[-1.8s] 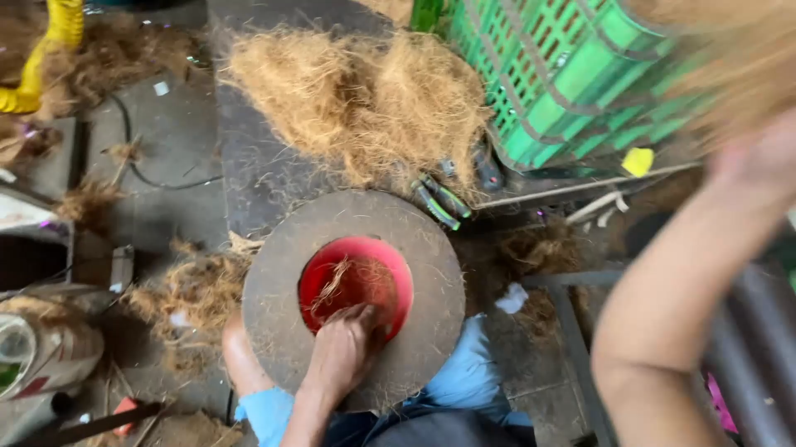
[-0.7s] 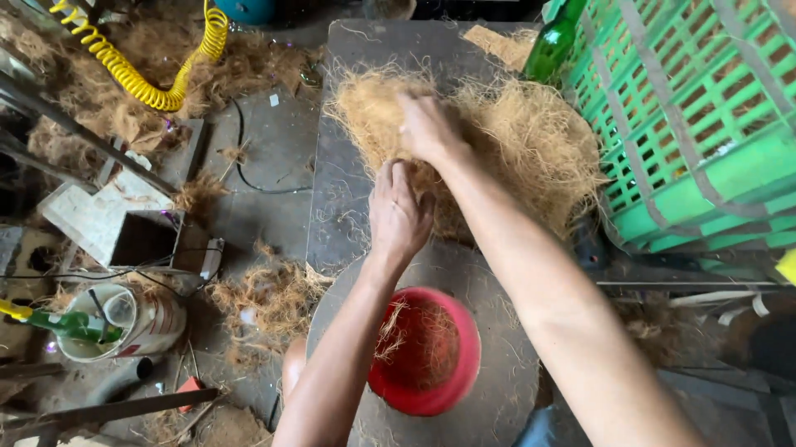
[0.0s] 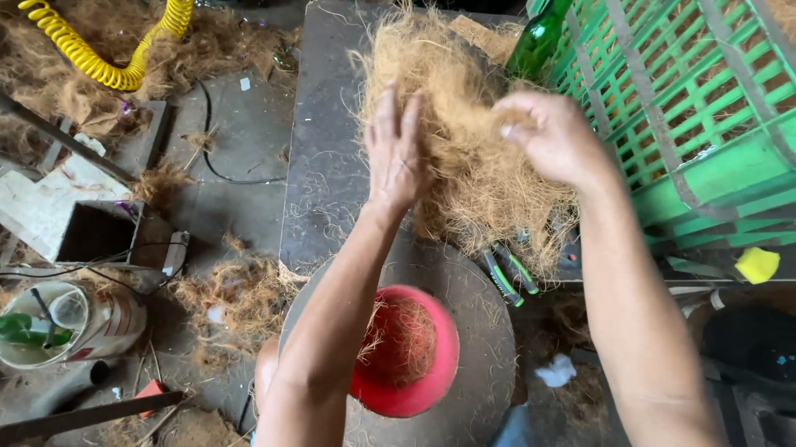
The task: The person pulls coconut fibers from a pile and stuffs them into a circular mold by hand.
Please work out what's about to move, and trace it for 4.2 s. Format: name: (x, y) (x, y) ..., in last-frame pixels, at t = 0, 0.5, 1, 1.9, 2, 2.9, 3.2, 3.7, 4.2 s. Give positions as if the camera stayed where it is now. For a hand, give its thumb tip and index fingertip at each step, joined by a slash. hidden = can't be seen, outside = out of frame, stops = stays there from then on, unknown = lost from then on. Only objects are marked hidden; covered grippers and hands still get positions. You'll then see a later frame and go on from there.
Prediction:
pile of coconut fibers: (466, 139) (470, 156) (471, 160) (444, 241) stops
handful of coconut fiber: hidden hidden (717, 236) (404, 385) (402, 382) (372, 387) (388, 405) (419, 365) (397, 377)
left hand: (411, 155)/(418, 94) (441, 154)/(453, 134) (434, 168)/(421, 107) (377, 386)/(367, 396) (369, 384)/(360, 394) (318, 355)/(322, 363) (357, 364)/(351, 339) (410, 393)/(394, 358) (372, 376)/(364, 368)
right hand: (509, 128)/(493, 121) (507, 165)/(488, 145) (792, 295)/(772, 270) (420, 337)/(417, 345) (431, 331)/(430, 341) (461, 315)/(456, 317) (399, 367)/(387, 356) (437, 321)/(427, 320) (440, 318)/(437, 322)

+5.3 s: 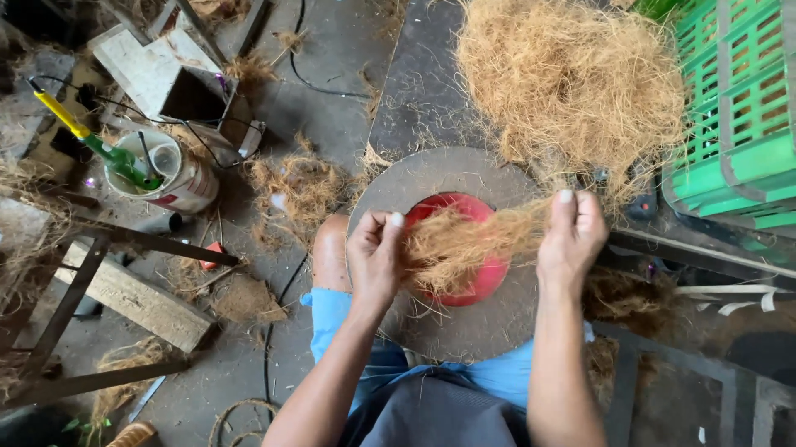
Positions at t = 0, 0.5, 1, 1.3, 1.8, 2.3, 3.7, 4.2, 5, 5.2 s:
handful of coconut fiber: (463, 243) (470, 243) (473, 239) (481, 235) (449, 222) (455, 216) (467, 217) (468, 203) (455, 212) (439, 187)
left hand: (399, 216)/(403, 228) (451, 243)/(438, 207) (436, 224)/(436, 227) (426, 219)/(426, 206) (420, 207)/(424, 210) (433, 208)/(429, 208) (418, 203)/(412, 197) (438, 224)/(427, 202) (399, 228)/(390, 203) (449, 209)/(427, 181)
right hand: (562, 194)/(550, 208) (522, 201)/(512, 199) (530, 216)/(518, 209) (529, 211)/(517, 215) (525, 201)/(527, 186) (486, 205)/(477, 211) (498, 206)/(498, 208) (521, 194)/(510, 188) (531, 196)/(534, 190) (439, 237)/(451, 193)

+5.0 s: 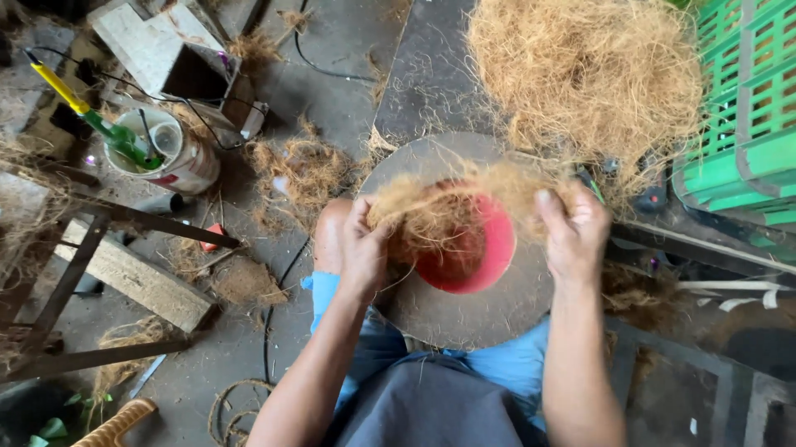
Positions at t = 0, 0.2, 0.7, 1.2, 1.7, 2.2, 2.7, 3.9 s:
handful of coconut fiber: (458, 205) (442, 179) (473, 205) (481, 229) (489, 264) (543, 329) (473, 214) (468, 217)
left hand: (400, 221)/(391, 195) (451, 201)/(429, 173) (445, 173)/(461, 145) (479, 195)/(479, 195) (416, 135)/(405, 146) (247, 99)/(255, 100) (462, 217)/(462, 192) (431, 209)/(421, 177)
right hand: (536, 189)/(539, 183) (441, 230)/(454, 185) (498, 234)/(505, 206) (485, 227)/(473, 197) (483, 244)/(488, 221) (546, 312)/(543, 292) (480, 206)/(496, 184) (574, 169)/(582, 167)

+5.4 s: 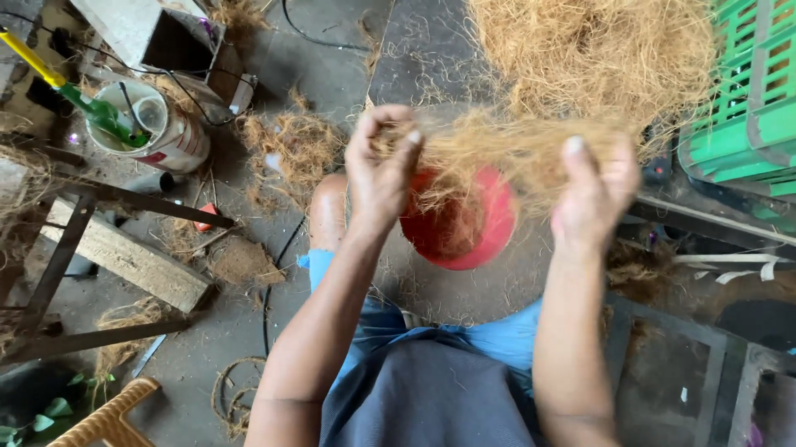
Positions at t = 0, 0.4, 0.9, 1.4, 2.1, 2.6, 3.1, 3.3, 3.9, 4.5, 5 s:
handful of coconut fiber: (491, 155) (483, 163) (476, 189) (488, 177) (595, 178) (507, 194) (453, 176) (486, 159) (450, 161) (443, 195) (461, 189)
left hand: (434, 135)/(421, 106) (435, 169)/(421, 107) (436, 189)/(443, 101) (442, 191)/(443, 113) (434, 187)/(430, 193) (499, 188)/(486, 147) (444, 158)/(445, 157) (416, 159)/(415, 145) (470, 208)/(449, 142) (420, 169)/(417, 169) (425, 166)/(427, 167)
right hand: (555, 141)/(581, 121) (586, 145)/(594, 127) (539, 165)/(540, 160) (607, 157)/(612, 145) (628, 185)/(647, 147) (531, 167)/(534, 163) (458, 183)/(458, 177) (553, 151)/(561, 152) (464, 180)/(477, 140) (585, 140)/(583, 140) (514, 161)/(514, 157)

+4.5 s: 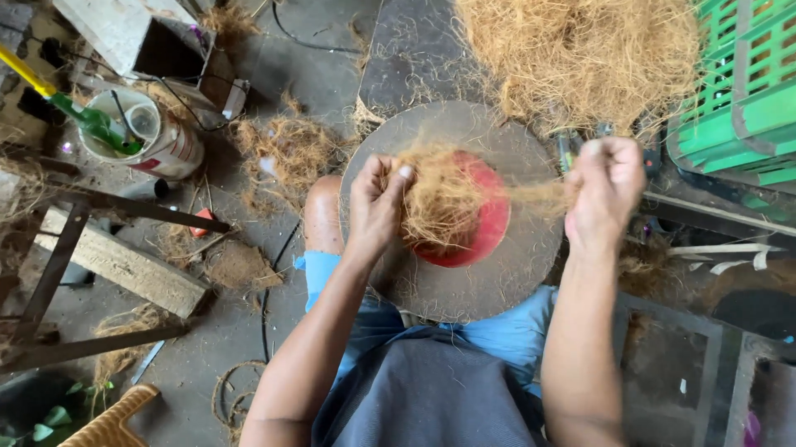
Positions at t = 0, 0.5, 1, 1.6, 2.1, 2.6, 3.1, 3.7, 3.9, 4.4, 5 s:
handful of coconut fiber: (442, 199) (459, 192) (458, 210) (458, 193) (487, 154) (468, 161) (472, 160) (479, 207) (515, 202) (467, 196) (426, 203)
left hand: (418, 172)/(415, 173) (423, 169)/(425, 171) (438, 197)/(437, 196) (412, 179)/(392, 161) (414, 168)/(393, 141) (453, 174)/(430, 151) (461, 207)/(466, 186) (434, 145)/(445, 146) (355, 113)/(367, 106) (440, 203)/(430, 156) (419, 185)/(408, 180)
right hand: (580, 142)/(578, 143) (511, 163)/(511, 160) (487, 186)/(483, 187) (583, 149)/(580, 156) (511, 163)/(529, 133) (487, 181)/(514, 131) (462, 201)/(470, 169) (512, 214)/(510, 192) (547, 205)/(544, 189) (474, 203)/(487, 152) (465, 200)/(464, 200)

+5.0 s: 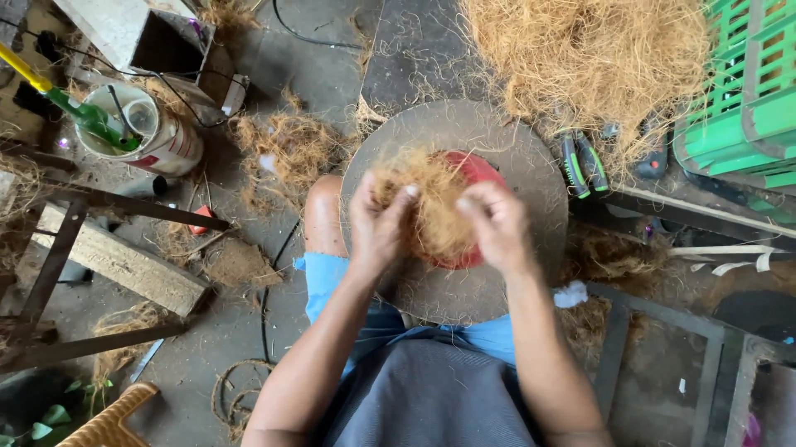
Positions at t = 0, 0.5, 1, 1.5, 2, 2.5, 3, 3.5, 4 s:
handful of coconut fiber: (425, 201) (430, 178) (445, 179) (456, 188) (454, 195) (462, 187) (442, 198) outside hidden
left hand: (418, 184)/(406, 178) (416, 194)/(387, 149) (436, 206)/(418, 164) (396, 177)/(393, 170) (397, 176)/(401, 179) (436, 182)/(442, 170) (443, 181)/(436, 176) (390, 201)/(383, 166) (459, 191)/(456, 162)
right hand: (465, 197)/(464, 197) (527, 173)/(524, 172) (466, 191)/(474, 157) (537, 176)/(545, 162) (514, 173)/(532, 148) (447, 207)/(461, 163) (442, 210)/(460, 171) outside outside

